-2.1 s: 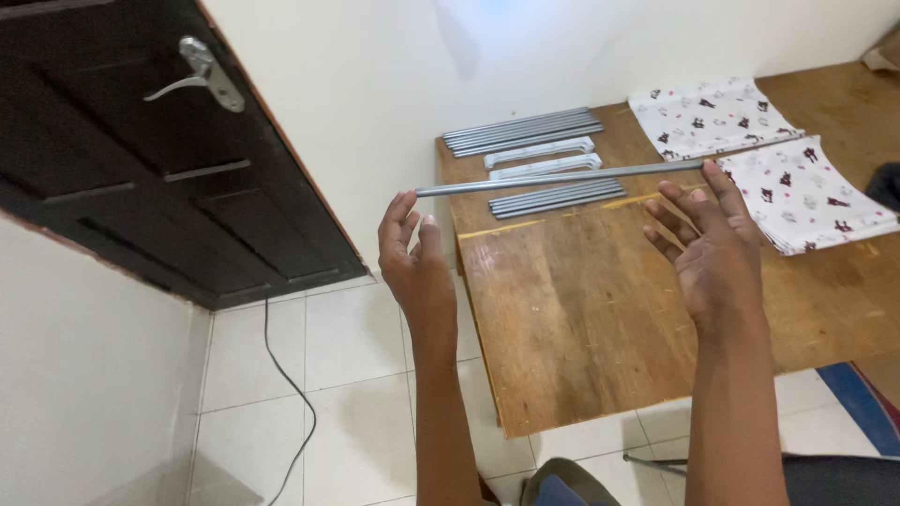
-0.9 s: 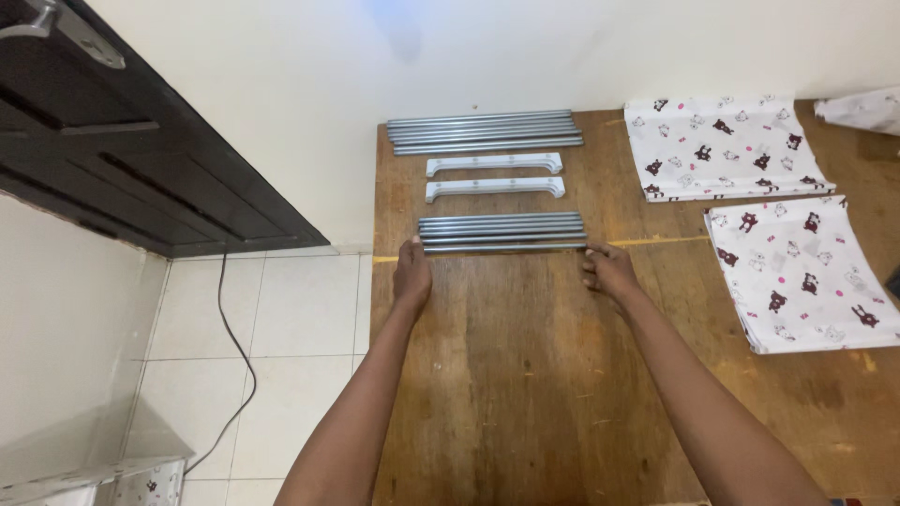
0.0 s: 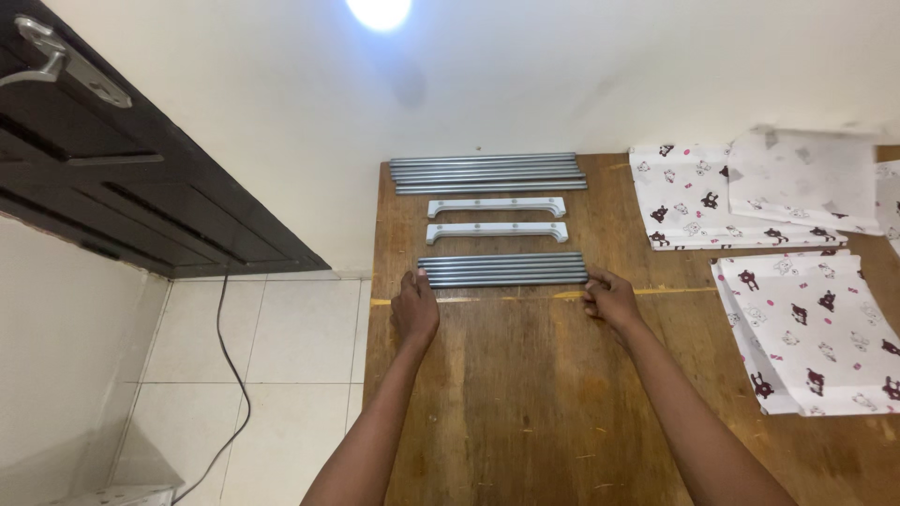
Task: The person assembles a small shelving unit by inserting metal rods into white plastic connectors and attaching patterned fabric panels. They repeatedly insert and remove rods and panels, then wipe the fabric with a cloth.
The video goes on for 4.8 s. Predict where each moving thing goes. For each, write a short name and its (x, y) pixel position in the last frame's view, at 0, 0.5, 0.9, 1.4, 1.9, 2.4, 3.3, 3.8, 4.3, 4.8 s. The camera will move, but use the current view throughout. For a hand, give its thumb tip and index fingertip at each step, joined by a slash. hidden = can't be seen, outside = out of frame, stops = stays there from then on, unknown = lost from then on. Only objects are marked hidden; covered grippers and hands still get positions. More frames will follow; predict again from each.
left hand: (422, 273)/(411, 276) (420, 267)/(413, 268) (367, 240)/(333, 202) outside outside outside outside outside outside outside
right hand: (589, 285)/(588, 272) (591, 278)/(592, 265) (526, 218)/(523, 193) (83, 395)/(89, 292) outside outside outside outside outside outside

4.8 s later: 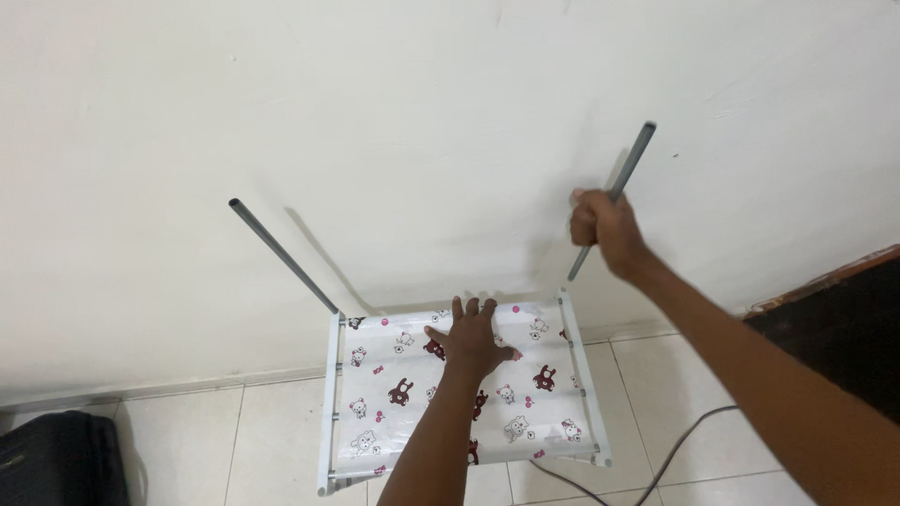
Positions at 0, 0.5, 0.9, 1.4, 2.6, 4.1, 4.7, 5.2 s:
gray metal rod: (612, 200) (796, 241) outside outside hidden hidden outside outside
left hand: (516, 361)/(491, 301) (585, 286)/(600, 271) (680, 288)/(680, 277) (743, 309)/(697, 295) unknown
right hand: (576, 189)/(604, 216) (791, 199)/(796, 236) outside outside unknown

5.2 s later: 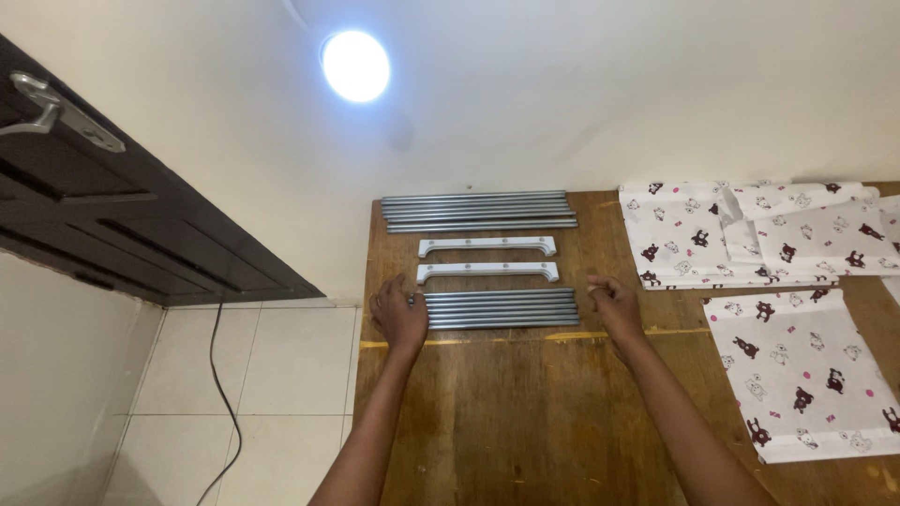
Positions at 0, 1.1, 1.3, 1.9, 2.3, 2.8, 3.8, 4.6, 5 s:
left hand: (419, 294)/(401, 275) outside outside outside outside outside outside outside outside
right hand: (590, 285)/(585, 278) (169, 450)/(216, 334) outside/(8, 457) outside outside outside outside outside outside

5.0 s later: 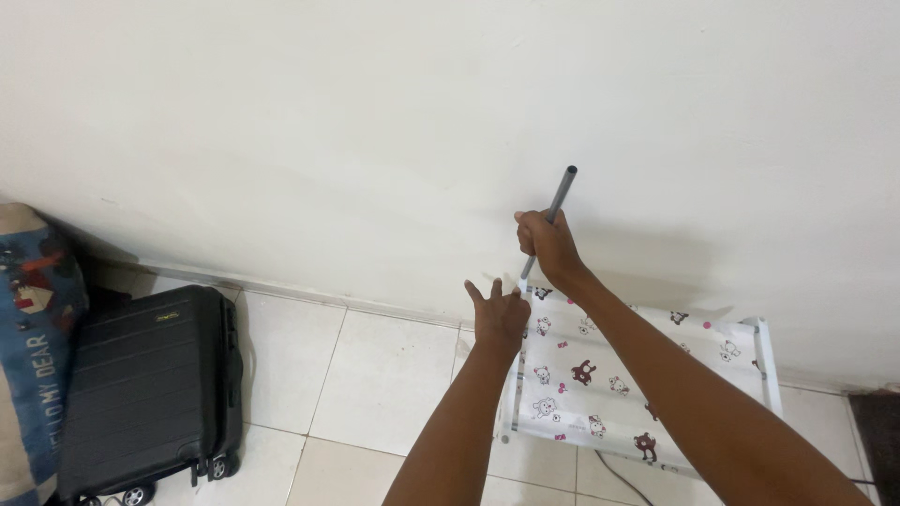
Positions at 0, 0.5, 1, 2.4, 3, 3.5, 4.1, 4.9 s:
gray metal rod: (548, 222) (559, 179) (757, 308) hidden hidden hidden hidden outside
left hand: (510, 324)/(513, 315) (512, 324)/(516, 322) (544, 330)/(542, 306) unknown
right hand: (518, 213)/(542, 238) (520, 180)/(548, 210) (779, 257)/(780, 306) unknown

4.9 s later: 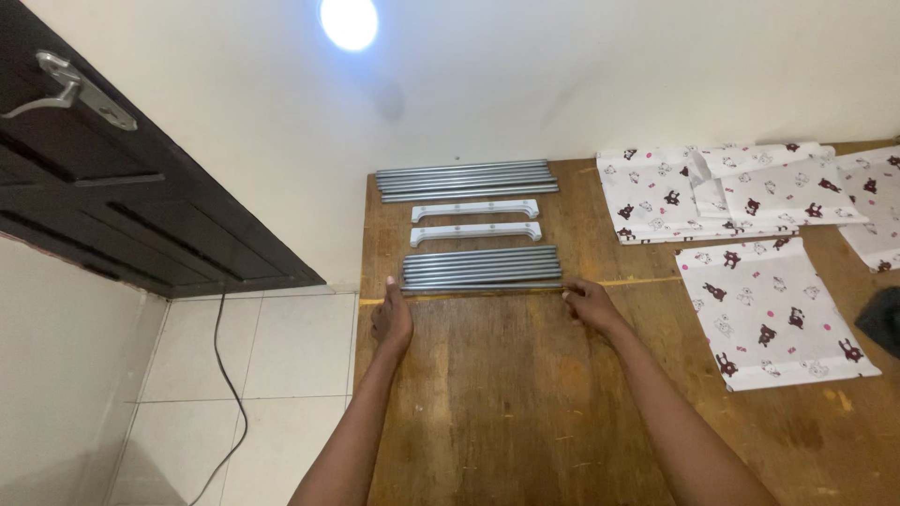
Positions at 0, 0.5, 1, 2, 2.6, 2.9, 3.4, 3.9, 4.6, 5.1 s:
left hand: (392, 279)/(392, 286) (403, 277)/(397, 289) (424, 253)/(399, 241) outside outside outside outside outside outside outside
right hand: (566, 294)/(563, 286) (561, 290)/(561, 277) (557, 255)/(563, 246) outside outside outside outside outside outside outside

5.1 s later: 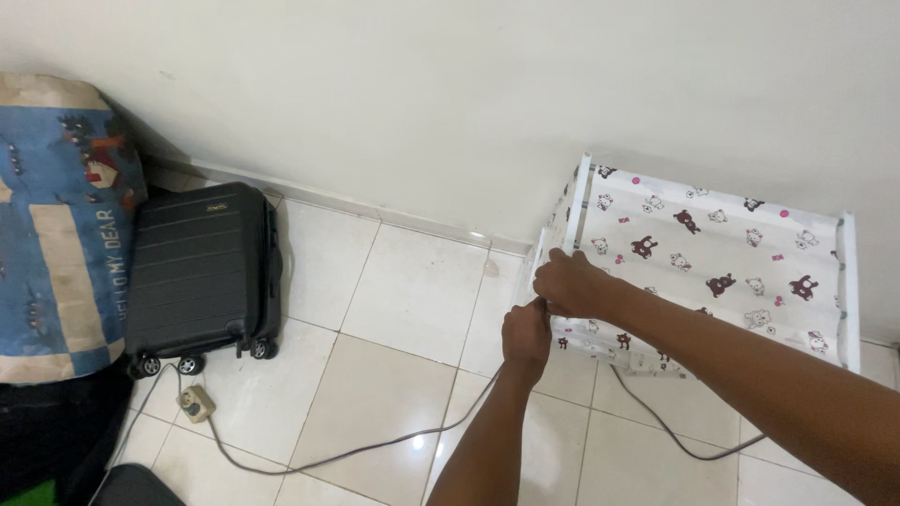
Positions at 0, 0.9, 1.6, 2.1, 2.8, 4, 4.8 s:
patterned fabric shelf tier with white connectors: (706, 264) (706, 291) (685, 302) (686, 283) (577, 303) (582, 285) (575, 307)
left hand: (545, 308)/(547, 310) (549, 208)/(545, 175) (543, 214)/(551, 213) (505, 208)/(513, 196) (740, 388)/(753, 379) (735, 384)/(722, 378) (720, 240)/(691, 229)
right hand: (554, 304)/(556, 294) (603, 205)/(610, 207) (545, 208)/(564, 228) (559, 211)/(572, 201) (717, 396)/(727, 381) (711, 376)/(713, 376) (700, 254)/(692, 227)

